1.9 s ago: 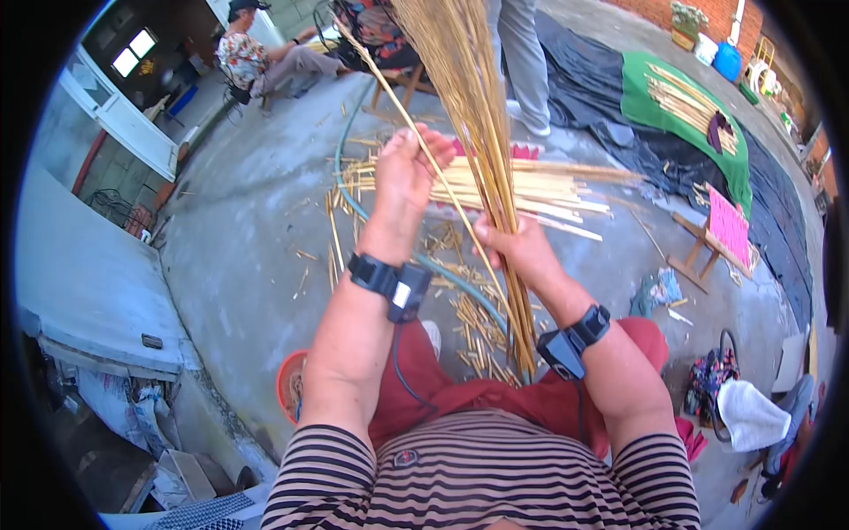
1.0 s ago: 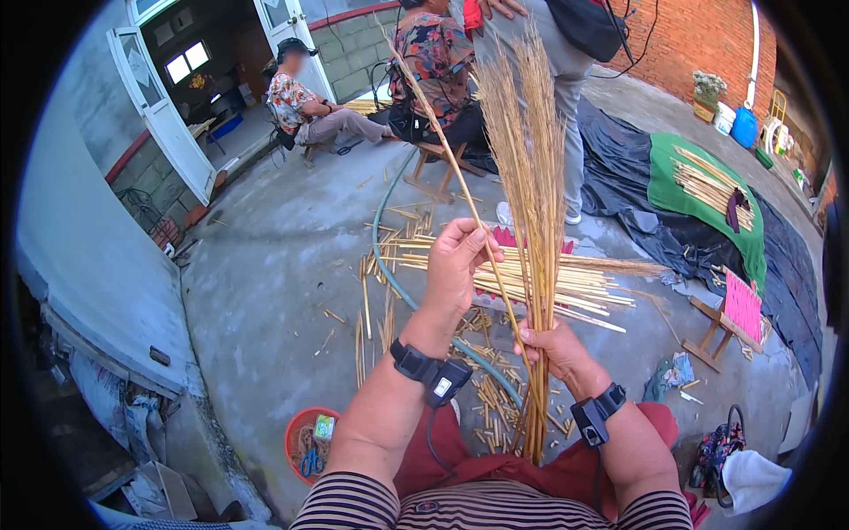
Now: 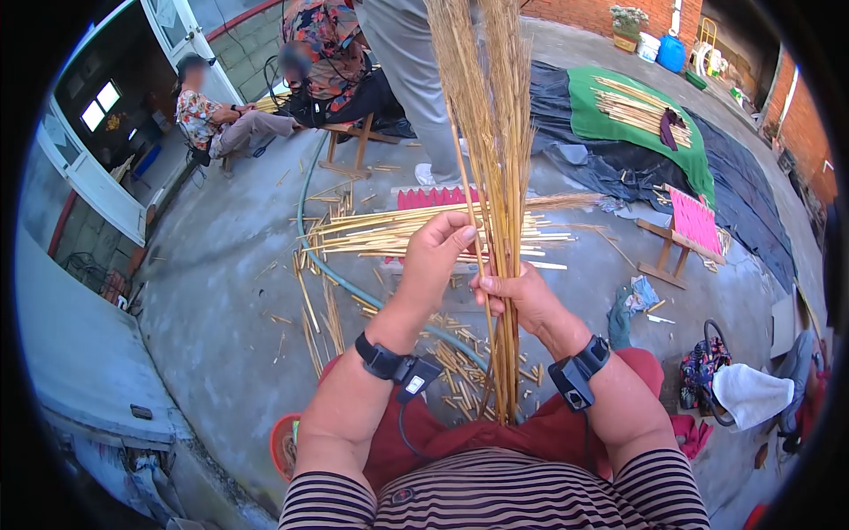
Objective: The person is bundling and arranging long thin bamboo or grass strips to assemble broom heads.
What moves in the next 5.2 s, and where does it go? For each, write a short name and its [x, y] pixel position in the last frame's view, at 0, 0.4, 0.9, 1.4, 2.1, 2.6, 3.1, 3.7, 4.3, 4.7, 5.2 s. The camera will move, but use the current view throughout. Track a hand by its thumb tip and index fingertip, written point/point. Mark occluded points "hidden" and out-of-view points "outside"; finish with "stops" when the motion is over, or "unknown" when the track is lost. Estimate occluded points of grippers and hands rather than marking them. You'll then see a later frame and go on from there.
bundle of broom grass stalks: [503, 199] [512, 222] [632, 234] [647, 225] [649, 226] [650, 226] [528, 205] [468, 211] [464, 213] [475, 213] [562, 213]
single broom grass stalk: [475, 232] [492, 250] hidden hidden hidden hidden hidden hidden hidden hidden hidden
single broom grass stalk: hidden hidden hidden hidden [468, 199] [404, 92] [438, 213] [401, 203] [398, 207] [446, 220] hidden
left hand: [475, 231]/[477, 227] [484, 247]/[488, 242] [404, 215]/[403, 212] [442, 207]/[444, 201] [451, 205]/[455, 199] [414, 114]/[411, 94] [442, 218]/[446, 203] [396, 195]/[406, 180] [403, 207]/[402, 204] [455, 233]/[449, 229] [508, 269]/[524, 277]
right hand: [481, 279]/[479, 282] [489, 272]/[484, 275] [603, 235]/[598, 229] [594, 256]/[599, 246] [588, 265]/[591, 254] [597, 258]/[595, 251] [498, 273]/[495, 267] [452, 287]/[449, 281] [452, 297]/[445, 291] [461, 289]/[455, 287] [542, 214]/[537, 208]

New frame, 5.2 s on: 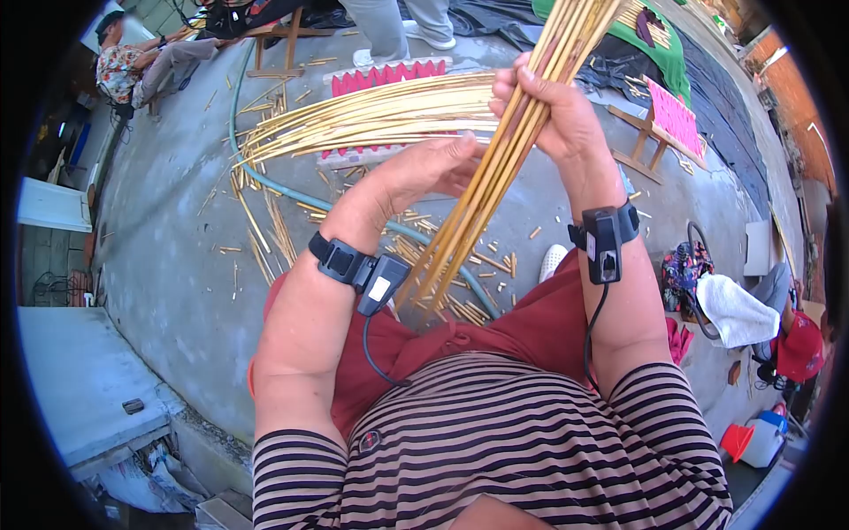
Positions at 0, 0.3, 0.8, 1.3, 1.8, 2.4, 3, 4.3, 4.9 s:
bundle of broom grass stalks: [547, 73] [532, 126] [545, 103] [578, 111] [668, 122] [675, 133] [672, 125] [557, 96] [483, 90]
single broom grass stalk: hidden hidden hidden hidden hidden hidden [413, 80] [503, 112] hidden
left hand: [477, 143]/[496, 154] [501, 208]/[516, 204] [497, 188]/[494, 161] [634, 379]/[648, 357] [665, 168]/[662, 155] [390, 79]/[390, 76] [392, 83]/[394, 77] [490, 133]/[491, 132] [476, 92]/[481, 73]
right hand: [519, 71]/[511, 65] [529, 83]/[526, 77] [534, 81]/[533, 76] [558, 98]/[555, 88] [620, 127]/[617, 116] [638, 137]/[633, 134] [625, 143]/[621, 139] [524, 110]/[519, 103] [459, 147]/[455, 149]

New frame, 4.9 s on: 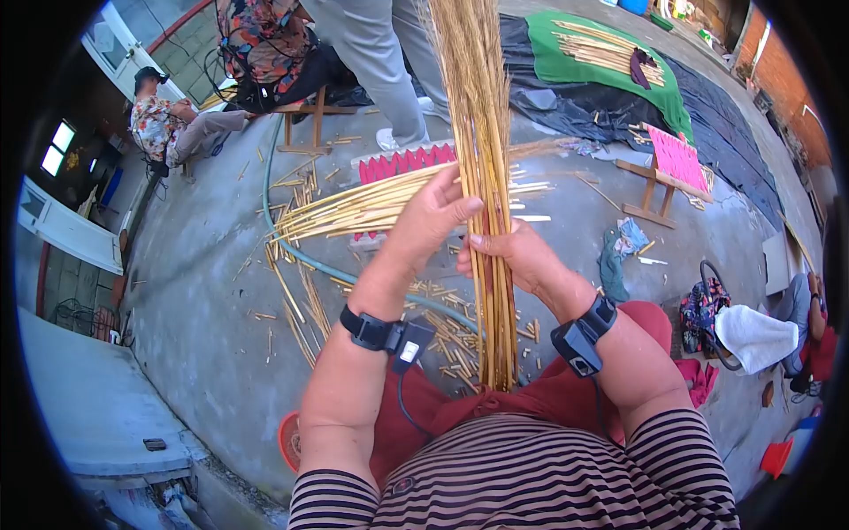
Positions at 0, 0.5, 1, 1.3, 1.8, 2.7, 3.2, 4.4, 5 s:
bundle of broom grass stalks: [487, 185] [470, 149] [467, 144] [469, 142] [422, 173] [415, 167] [421, 165] [629, 181] [697, 192]
left hand: [480, 193]/[484, 170] [455, 186]/[458, 157] [456, 199]/[458, 163] [458, 207]/[459, 168] [481, 193]/[458, 155] [464, 187]/[453, 186] [469, 190]/[458, 190] [430, 156]/[421, 147] [419, 172]/[417, 171]
right hand: [471, 236]/[468, 237] [456, 242]/[446, 234] [459, 253]/[449, 243] [462, 259]/[451, 252] [468, 259]/[471, 226] [443, 279]/[446, 262] [445, 279]/[449, 268] [585, 202]/[589, 201] [657, 207]/[655, 206]

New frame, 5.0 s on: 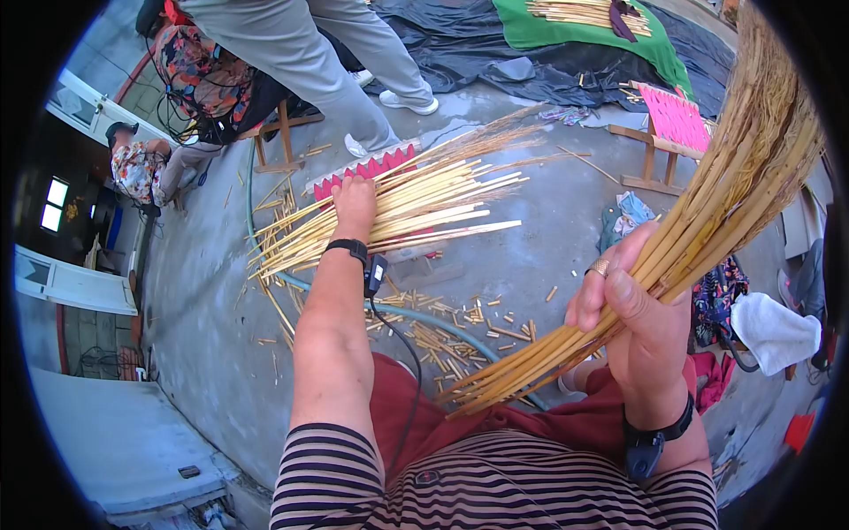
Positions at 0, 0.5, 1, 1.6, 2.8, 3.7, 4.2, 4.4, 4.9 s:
bundle of broom grass stalks: [696, 238] [651, 225] [570, 213] [422, 180] [347, 212] [643, 239] [617, 224] [624, 225] [623, 213]
single broom grass stalk: [391, 172] [367, 175] [242, 154] [338, 186] [286, 237] hidden hidden hidden hidden
single broom grass stalk: hidden hidden hidden hidden hidden hidden [393, 180] [396, 171] [389, 94]
left hand: [368, 190]/[368, 188] [357, 186]/[361, 182] [243, 177]/[244, 161] [375, 273]/[388, 250] [285, 240]/[298, 229] [352, 194]/[351, 185] [372, 189]/[371, 188] [383, 178]/[381, 176] [378, 106]/[389, 82]
right hand: [617, 274]/[620, 260] [560, 278]/[571, 262] [491, 269]/[501, 259] [387, 264]/[395, 251] [350, 303]/[355, 297] [581, 254]/[579, 228] [551, 255]/[559, 230] [549, 259]/[555, 235] [552, 249]/[554, 231]

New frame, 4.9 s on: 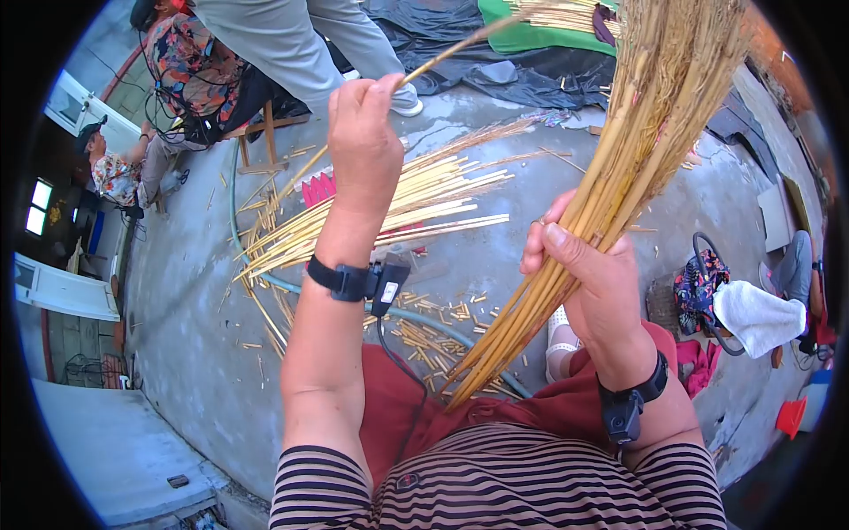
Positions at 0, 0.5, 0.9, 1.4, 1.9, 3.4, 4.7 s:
bundle of broom grass stalks: [613, 192] [539, 168] [459, 178] [383, 203] [381, 213] [587, 224] [636, 210]
single broom grass stalk: [391, 89] [427, 129] [399, 163] [297, 204] [314, 218] hidden hidden
left hand: [382, 99]/[394, 77] [456, 205]/[458, 191] [407, 235]/[420, 226] [269, 184]/[298, 175] [261, 185]/[299, 168] [347, 215]/[350, 211] [358, 185]/[358, 183]
right hand: [552, 225]/[551, 211] [477, 227]/[478, 213] [414, 251]/[414, 220] [370, 280]/[378, 270] [368, 287]/[374, 277] [539, 230]/[540, 210] [567, 240]/[575, 223]

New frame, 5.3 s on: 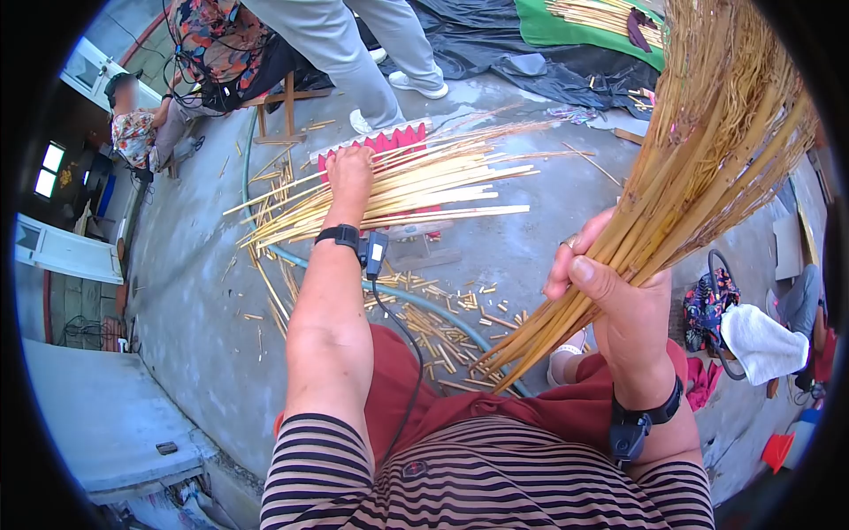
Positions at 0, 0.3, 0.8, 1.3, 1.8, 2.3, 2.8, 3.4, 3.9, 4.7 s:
bundle of broom grass stalks: [650, 232] [650, 225] [639, 187] [558, 174] [448, 179] [425, 167] [418, 163] [413, 163] [428, 181] [651, 191]
small bunch of broom grass stalks: [378, 155] [384, 144] [380, 59] [473, 169] [366, 192] [341, 189] [345, 190] [346, 186] [377, 176] hidden
left hand: [366, 158]/[371, 157] [378, 148]/[379, 145] [381, 86]/[385, 76] [483, 256]/[485, 257] [345, 173]/[358, 163] [328, 177]/[346, 167] [336, 181]/[353, 173] [344, 185]/[355, 176] [388, 182]/[375, 182] [326, 155]/[327, 147]
right hand: [573, 262]/[574, 240] [576, 255]/[578, 236] [570, 221]/[574, 200] [495, 223]/[499, 208] [411, 242]/[416, 232] [396, 248]/[398, 237] [396, 255]/[395, 245] [390, 263]/[391, 252] [410, 279]/[404, 267] [577, 207]/[582, 195]

